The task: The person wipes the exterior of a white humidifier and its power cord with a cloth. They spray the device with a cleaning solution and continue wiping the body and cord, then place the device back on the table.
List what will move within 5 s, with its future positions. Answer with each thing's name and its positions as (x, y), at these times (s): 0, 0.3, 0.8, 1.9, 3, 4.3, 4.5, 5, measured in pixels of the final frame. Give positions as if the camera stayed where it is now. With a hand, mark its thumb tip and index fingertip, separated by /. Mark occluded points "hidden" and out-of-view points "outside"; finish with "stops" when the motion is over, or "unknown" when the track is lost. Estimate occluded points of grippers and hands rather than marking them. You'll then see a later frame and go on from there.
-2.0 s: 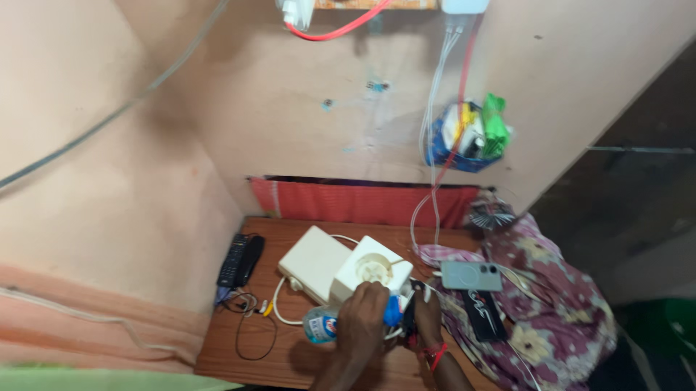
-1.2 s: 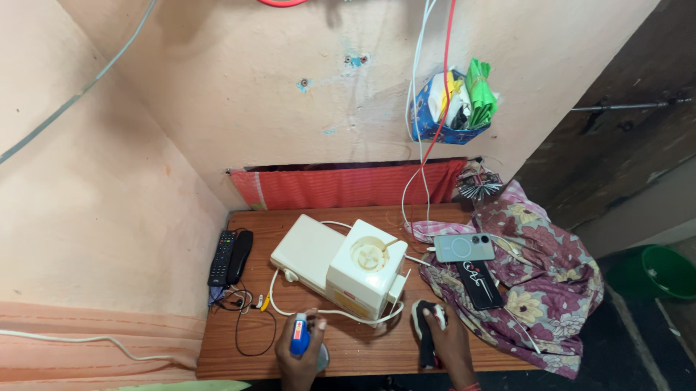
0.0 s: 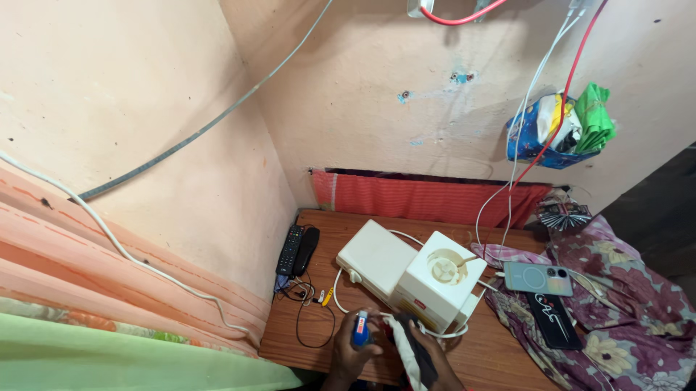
red, white and black cloth: (411, 350) (415, 340) (405, 340) (440, 364) (501, 366) (494, 327) (475, 334) (469, 334)
white appliance power cord: (373, 314) (373, 314) (349, 305) (368, 258) (418, 292) (382, 350) (380, 353) (386, 360)
left hand: (376, 345)/(368, 311) (336, 296)/(347, 288) (342, 274)/(335, 265) (389, 209)/(390, 212) (442, 284)/(423, 253) (487, 389)/(481, 381) outside/(479, 380) outside/(496, 389)
right hand: (414, 324)/(403, 318) (412, 315)/(400, 304) (402, 315)/(394, 308) (452, 346)/(436, 340) (511, 352)/(495, 340) (495, 314)/(494, 305) (474, 327)/(480, 310) (467, 321)/(470, 315)

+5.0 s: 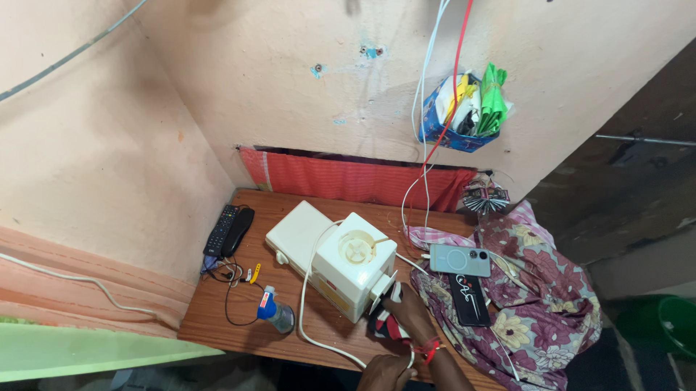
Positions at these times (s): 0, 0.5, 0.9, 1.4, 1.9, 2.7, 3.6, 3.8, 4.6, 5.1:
red, white and black cloth: (387, 315) (407, 337) (426, 341) (397, 312) (392, 306) (394, 318) (392, 302) (388, 309) (388, 328) (381, 326)
white appliance power cord: (315, 342) (314, 359) (311, 325) (319, 278) (305, 262) (381, 281) (381, 257) (389, 251) (390, 279) (391, 280)
left hand: (412, 374)/(408, 366) (418, 386)/(411, 369) (394, 327)/(389, 325) (395, 310)/(417, 297) (384, 300)/(401, 290) (377, 274)/(383, 267) (377, 278)/(387, 271) (373, 285)/(385, 277) (376, 283)/(384, 275) (382, 288)/(391, 277)
right hand: (385, 302)/(391, 296) (410, 322)/(402, 323) (424, 320)/(414, 317) (400, 318)/(414, 296) (386, 306)/(406, 275) (389, 317)/(403, 289) (389, 300)/(410, 262) (381, 305)/(393, 269) (383, 324)/(389, 299) (383, 322)/(387, 299)

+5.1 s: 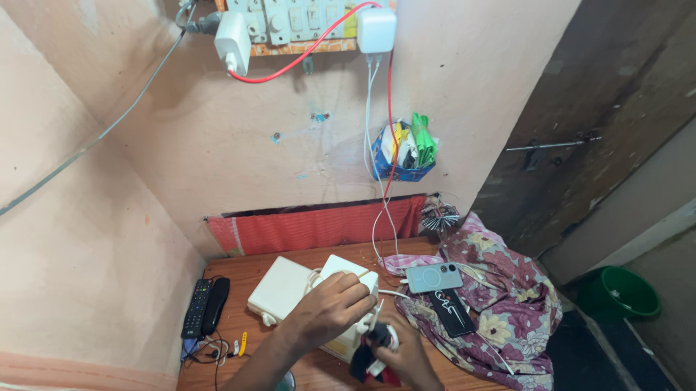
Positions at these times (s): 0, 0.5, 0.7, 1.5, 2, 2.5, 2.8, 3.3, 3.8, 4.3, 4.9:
spray bottle with blue nozzle: (286, 382) (286, 382) (286, 382) (286, 382) (286, 382) (221, 390) (218, 384) (307, 359) (281, 366) (272, 360) (263, 359)
red, white and black cloth: (374, 352) (384, 361) (379, 363) (369, 322) (374, 315) (371, 320) (371, 309) (370, 306) (344, 312) (345, 313) (341, 319)
white appliance power cord: (372, 302) (359, 283) (340, 283) (327, 283) (300, 302) (300, 305) (300, 308) (292, 308) (286, 313) stops
left hand: (366, 309)/(371, 298) (380, 324)/(386, 313) (383, 329)/(388, 321) (313, 279)/(312, 276) (236, 318)/(241, 302) (289, 360)/(281, 341) (301, 352)/(300, 344) (357, 334)/(351, 332) (344, 343)/(335, 319) (333, 321)/(322, 315) (326, 322)/(330, 318)
right hand: (375, 348)/(373, 325) (382, 349)/(385, 333) (376, 354)/(380, 341) (363, 313)/(365, 294) (380, 294)/(373, 279) (385, 302)/(371, 284) (389, 293)/(377, 282) (365, 305)/(367, 268) (369, 300)/(363, 260) (352, 305)/(346, 282) (353, 342)/(337, 333)

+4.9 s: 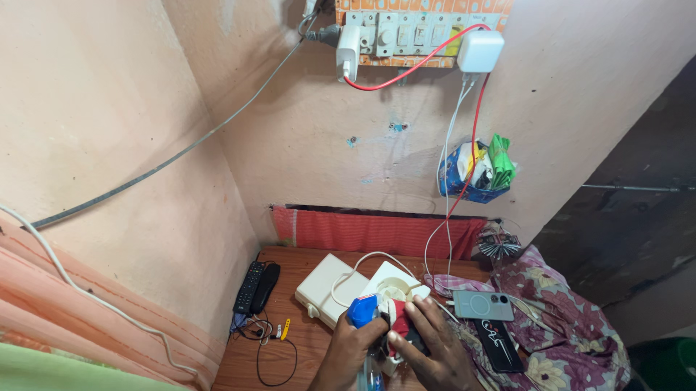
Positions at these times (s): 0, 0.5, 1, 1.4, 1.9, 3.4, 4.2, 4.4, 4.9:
spray bottle with blue nozzle: (367, 337) (369, 339) (395, 347) (391, 345) (388, 345) (423, 351) (410, 347) (403, 350) (408, 360)
red, white and black cloth: (399, 323) (420, 318) (423, 315) (423, 315) (428, 310) (448, 325) (447, 328) (444, 328) (441, 330)
left hand: (386, 322)/(389, 319) (405, 334)/(392, 318) (420, 349)/(399, 321) (417, 341)/(397, 318) (414, 342)/(401, 335) (453, 352)/(425, 343) (442, 352)/(413, 342) (435, 350)/(406, 342) (443, 367)/(413, 354)
right hand: (405, 348)/(394, 335) (428, 329)/(433, 296) (425, 323)/(424, 305) (436, 305)/(425, 304) (444, 296)/(436, 294) (468, 316)/(458, 314) (465, 318)/(456, 314) (462, 317)/(454, 313) (459, 319)/(451, 315)

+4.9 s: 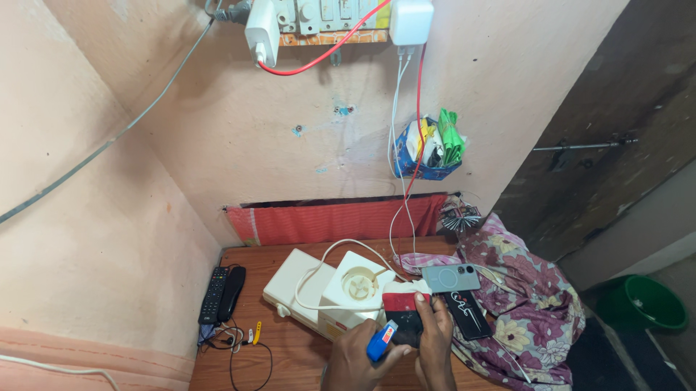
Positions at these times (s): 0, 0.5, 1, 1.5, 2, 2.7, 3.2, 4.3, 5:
spray bottle with blue nozzle: (374, 349) (276, 355) (259, 354) (277, 344) stops
red, white and black cloth: (406, 311) (415, 307) (417, 316) (431, 320) (415, 334) (403, 337) (394, 346) (401, 339) (408, 333)
white appliance power cord: (313, 307) (313, 307) (313, 307) (336, 310) (355, 283) (373, 286) (393, 274) (400, 266) (393, 262)
left hand: (409, 349)/(379, 341) (301, 344)/(289, 338) (287, 347)/(264, 324) (352, 323)/(344, 297) (397, 311)/(399, 308) (414, 311)/(416, 308) (436, 317)/(436, 312) (440, 315)/(447, 311) (432, 311)/(432, 308)
right hand: (421, 297)/(414, 294) (432, 295)/(423, 292) (432, 302)/(422, 300) (443, 309)/(440, 306) (416, 322)/(427, 322) (401, 329)/(407, 312) (382, 354)/(403, 314) (388, 340)/(393, 322) (394, 332)/(406, 314)

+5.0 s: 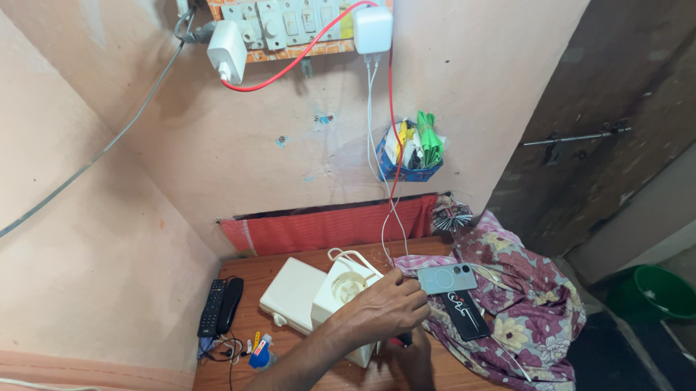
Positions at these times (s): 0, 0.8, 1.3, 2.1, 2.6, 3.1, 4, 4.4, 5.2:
red, white and black cloth: (400, 339) (401, 338) (417, 320) (393, 329) (424, 310) (445, 296) (463, 306) (462, 289) (425, 289)
white appliance power cord: (373, 269) (376, 271) (358, 264) (411, 309) (394, 316) (403, 312) (444, 243) (453, 228) (408, 329)
left hand: (413, 316)/(413, 313) (411, 317)/(414, 314) (402, 306)/(403, 302) (425, 301)/(432, 294) (422, 299)/(428, 291) (424, 295)/(429, 290) (431, 352)/(427, 342) (403, 384)/(400, 379) (376, 381)/(373, 379)
right hand: (386, 339)/(398, 320) (390, 343)/(399, 324) (398, 323)/(415, 298) (387, 341)/(398, 313) (407, 316)/(420, 291) (421, 309)/(430, 284) (468, 300)/(463, 279) (474, 278)/(471, 271) (439, 282)/(436, 273)

